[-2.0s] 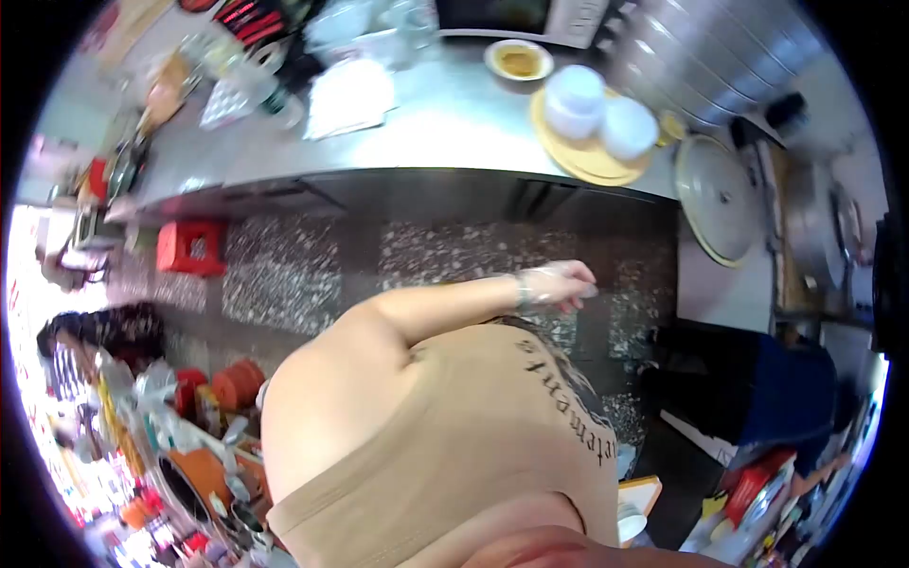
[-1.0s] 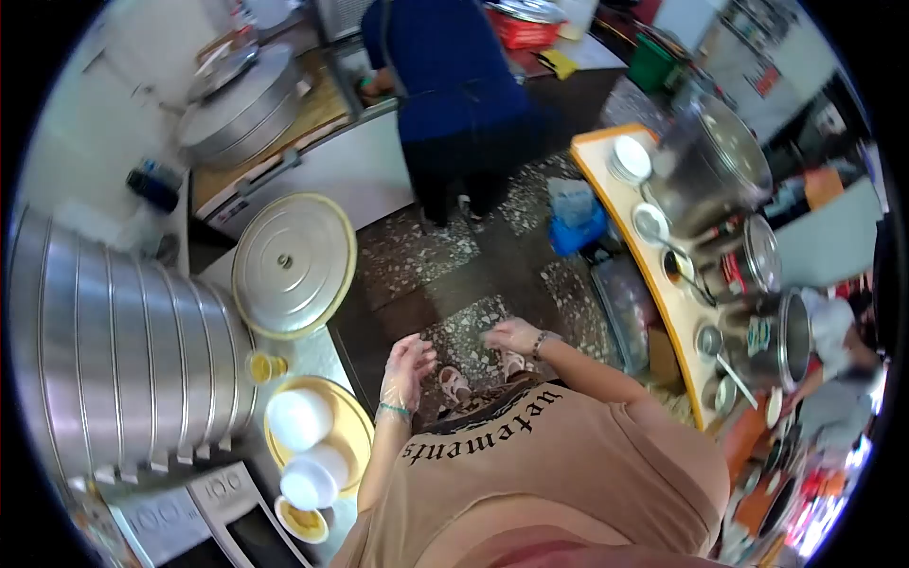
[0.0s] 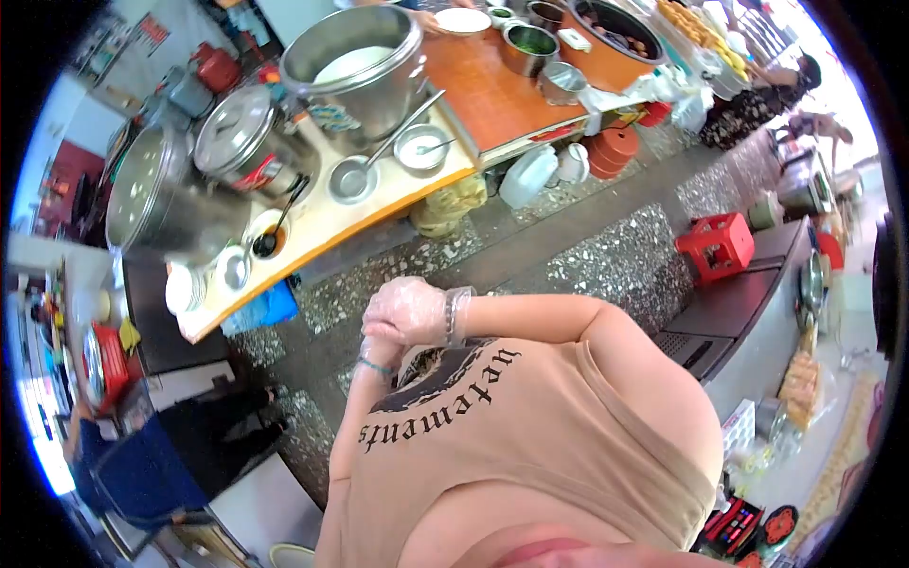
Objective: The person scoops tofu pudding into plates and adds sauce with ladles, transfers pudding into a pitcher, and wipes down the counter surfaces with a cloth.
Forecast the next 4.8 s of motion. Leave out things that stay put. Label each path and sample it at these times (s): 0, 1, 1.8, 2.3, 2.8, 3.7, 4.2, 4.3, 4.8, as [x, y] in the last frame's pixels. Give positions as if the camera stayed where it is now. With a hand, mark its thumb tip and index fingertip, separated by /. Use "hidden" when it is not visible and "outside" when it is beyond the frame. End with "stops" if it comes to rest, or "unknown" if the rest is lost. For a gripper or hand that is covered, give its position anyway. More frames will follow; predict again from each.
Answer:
left hand: [399, 293]/[405, 279] [441, 106]/[447, 109] [531, 48]/[529, 49] [540, 29]/[538, 24] [502, 12]/[497, 15] [539, 21]/[518, 11] [559, 30]/[524, 13] [550, 22]/[514, 12] [533, 9]/[497, 6]
right hand: [371, 334]/[376, 327] [470, 102]/[465, 100] [561, 38]/[552, 29] [548, 26]/[542, 26] [561, 29]/[576, 30] [560, 13]/[533, 8] [555, 30]/[528, 7] [551, 28]/[529, 3] [565, 3]/[532, 12]

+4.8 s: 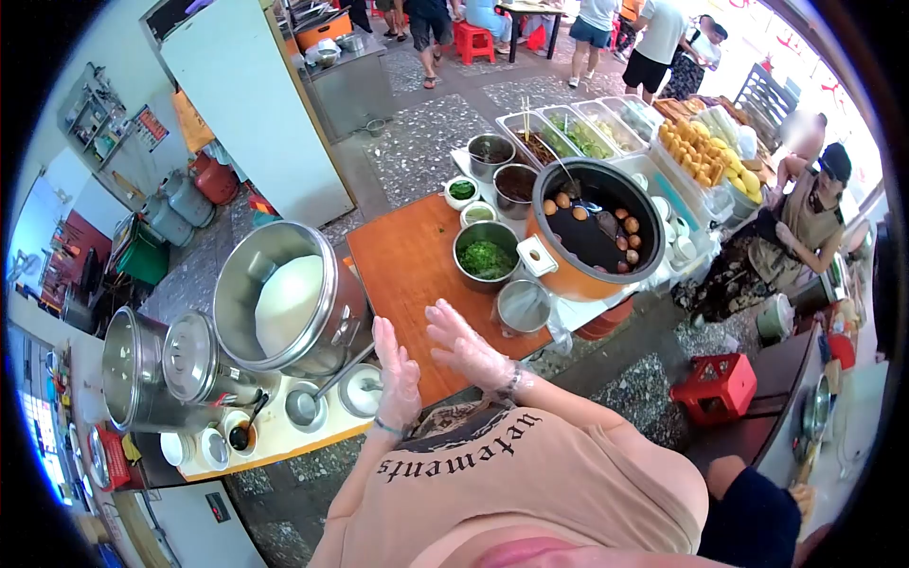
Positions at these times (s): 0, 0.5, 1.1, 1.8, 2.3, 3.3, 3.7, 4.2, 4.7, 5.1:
round steel pot lid: [189, 355] [189, 355] [189, 355] [112, 361] [138, 517] [134, 529] stops
white serving bowl: [173, 447] [173, 447] [173, 447] [173, 447] [173, 447] [173, 445] [165, 444] [127, 438] [105, 431] [99, 395]
shallow steel ladle: [214, 446] [214, 446] [214, 446] [214, 446] [214, 446] [230, 446] [210, 445] [124, 360] [154, 359] [164, 347]
left hand: [413, 362]/[383, 320] [387, 380]/[355, 350] [240, 541]/[235, 531] [132, 480]/[139, 468] [147, 538]/[148, 536] [173, 460]/[176, 462] [162, 453]/[164, 456] [129, 454]/[129, 448] [105, 453]/[110, 443] [95, 408]/[100, 398]
right hand: [465, 341]/[441, 306] [428, 318]/[418, 314] [191, 407]/[192, 393] [106, 370]/[102, 361] [148, 504]/[156, 506] [218, 440]/[224, 437] [189, 450]/[202, 451] [107, 400]/[111, 401] [137, 370]/[139, 372] [145, 362]/[148, 365]

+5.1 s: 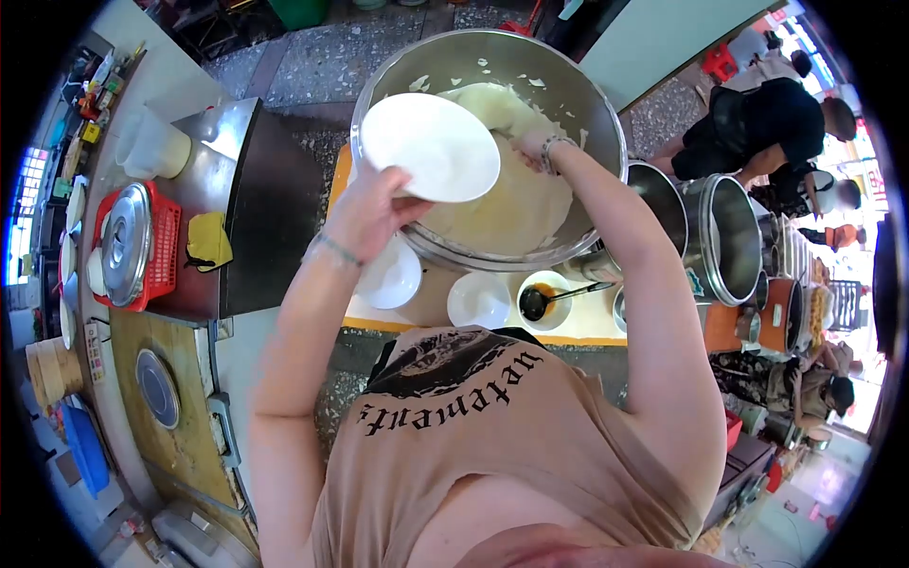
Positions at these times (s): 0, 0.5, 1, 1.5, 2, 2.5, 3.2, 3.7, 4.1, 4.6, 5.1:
white serving bowl: [429, 146] [448, 118] [444, 102] [435, 102] [426, 110] [436, 114] [472, 137] [442, 202] [405, 241] [394, 241] [393, 242]
shallow steel ladle: [501, 132] [494, 87] [532, 57] [517, 149] [512, 106] [506, 77] [559, 72] [545, 136] [545, 138] [520, 138] [511, 152]
left hand: [406, 174]/[411, 151] [447, 136]/[439, 121] [436, 140]/[429, 121] [431, 145]/[418, 117] [425, 146]/[411, 123] [432, 157]/[422, 130] [464, 184]/[460, 158] [421, 263]/[417, 221] [385, 304]/[381, 262] stops
right hand: [510, 144]/[516, 153] [539, 130]/[554, 153] [601, 118]/[603, 114] [550, 170]/[554, 182] [540, 162]/[544, 165] [560, 133]/[570, 147] [621, 158]/[621, 142] [585, 161]/[581, 158] [583, 166]/[577, 162] [553, 163]/[556, 168] [547, 170]/[554, 181]

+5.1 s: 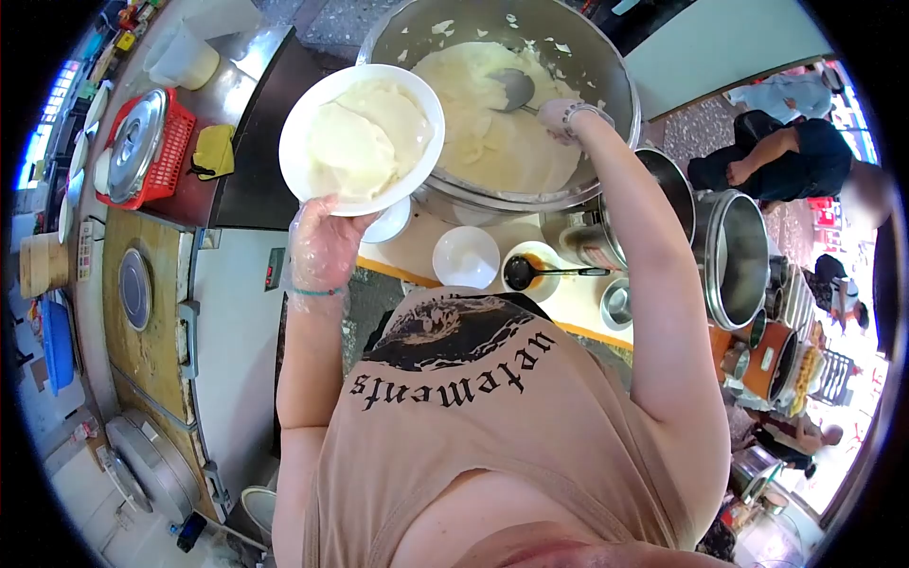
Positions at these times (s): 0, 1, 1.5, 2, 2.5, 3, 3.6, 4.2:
white serving bowl: [361, 139] [373, 136] [389, 158] [422, 200] [529, 264] [567, 275] [587, 272] [609, 268]
shallow steel ladle: [513, 92] [416, 65] [576, 277] [511, 279] [555, 299] stops
black ladle: [541, 271] [541, 271] [541, 271] [541, 271] [532, 270] [587, 285] [648, 216] hidden
left hand: [331, 195]/[344, 159] [347, 183]/[359, 150] [336, 201]/[362, 163] [368, 253]/[379, 205] [522, 341]/[499, 286] [550, 348]/[533, 292] [561, 331]/[552, 279] [578, 309]/[578, 273]
right hand: [552, 125]/[558, 137] [561, 108]/[541, 87] [621, 389]/[624, 351] [525, 285]/[527, 283] [599, 283]/[597, 273] [652, 335]/[652, 331] [686, 249]/[684, 247] [645, 256]/[649, 250]

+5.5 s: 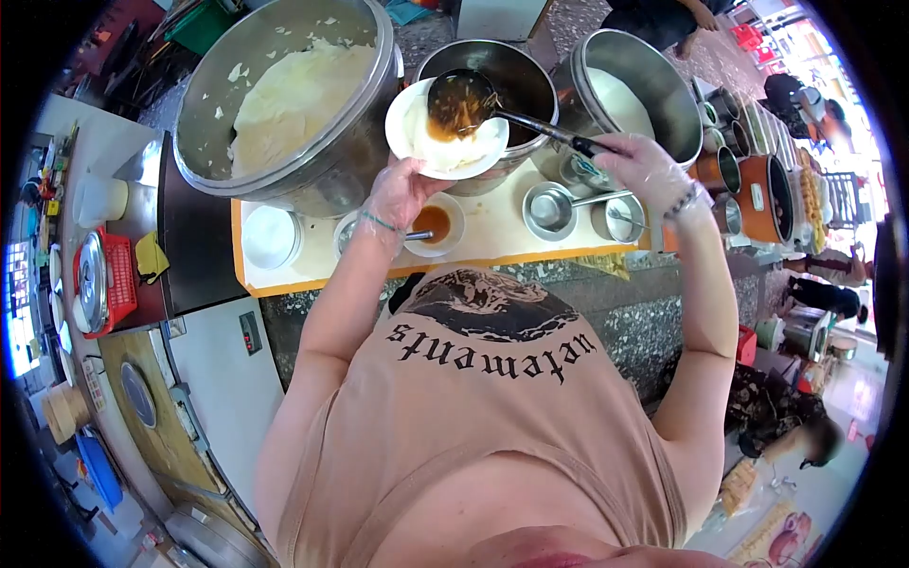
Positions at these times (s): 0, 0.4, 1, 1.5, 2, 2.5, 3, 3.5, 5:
white serving bowl: [446, 129] [442, 130] [420, 127] [400, 141] [440, 166] [648, 201] [733, 196] [687, 164] hidden
shallow steel ladle: [408, 236] [408, 236] [408, 236] [408, 236] [408, 236] [408, 236] [408, 236] [408, 236] [352, 249]
black ladle: [490, 109] [527, 87] [517, 149] [467, 220] [413, 236] stops
left hand: [422, 161]/[428, 140] [417, 163]/[426, 142] [382, 164]/[393, 138] [358, 174]/[377, 155] [390, 194]/[404, 176] [613, 209]/[598, 190] [721, 169]/[729, 183] [672, 143]/[666, 150] [270, 346]/[265, 334]
right hand: [597, 162]/[593, 150] [609, 185]/[609, 149] [590, 222]/[584, 211] [518, 251]/[517, 234] [554, 187]/[554, 188] [716, 207]/[677, 184] [761, 208]/[742, 192] [718, 175]/[701, 165] [387, 244]/[404, 219]

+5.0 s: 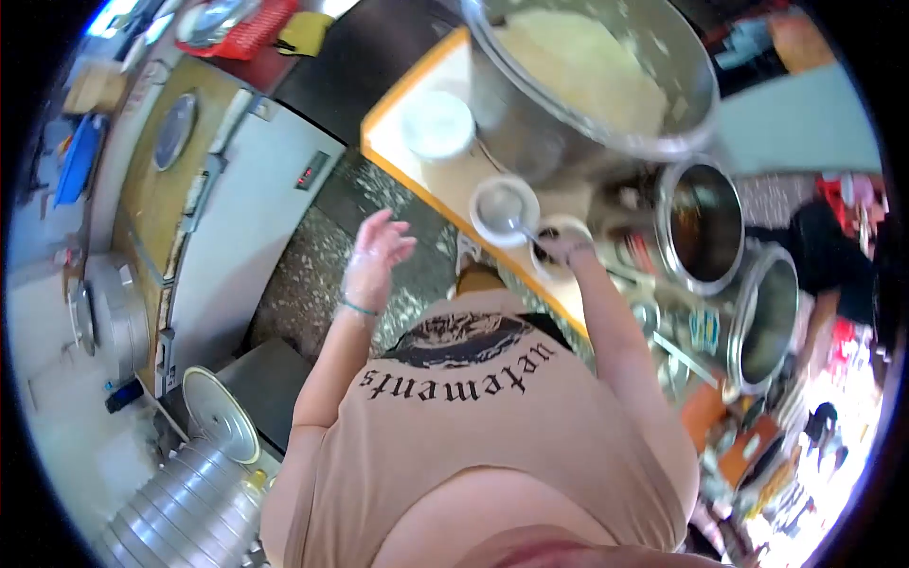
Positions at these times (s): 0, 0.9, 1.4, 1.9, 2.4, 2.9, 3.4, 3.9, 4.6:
shallow steel ladle: [506, 213] [511, 200] [533, 229] [714, 78] [566, 39] [568, 101] [572, 111] [566, 78] outside
translucent plastic pitcher: outside outside outside outside outside outside outside [419, 2] outside
left hand: [392, 232]/[390, 213] outside outside outside outside [378, 9]/[385, 24] [381, 20]/[387, 37] [376, 27]/[380, 42] [378, 10]/[380, 30]
right hand: [537, 241]/[560, 233] [492, 234]/[494, 240] [468, 214]/[461, 214] [632, 92]/[628, 101] [583, 67]/[591, 88] [614, 126]/[622, 130] [629, 134]/[637, 138] [631, 103]/[639, 111] outside

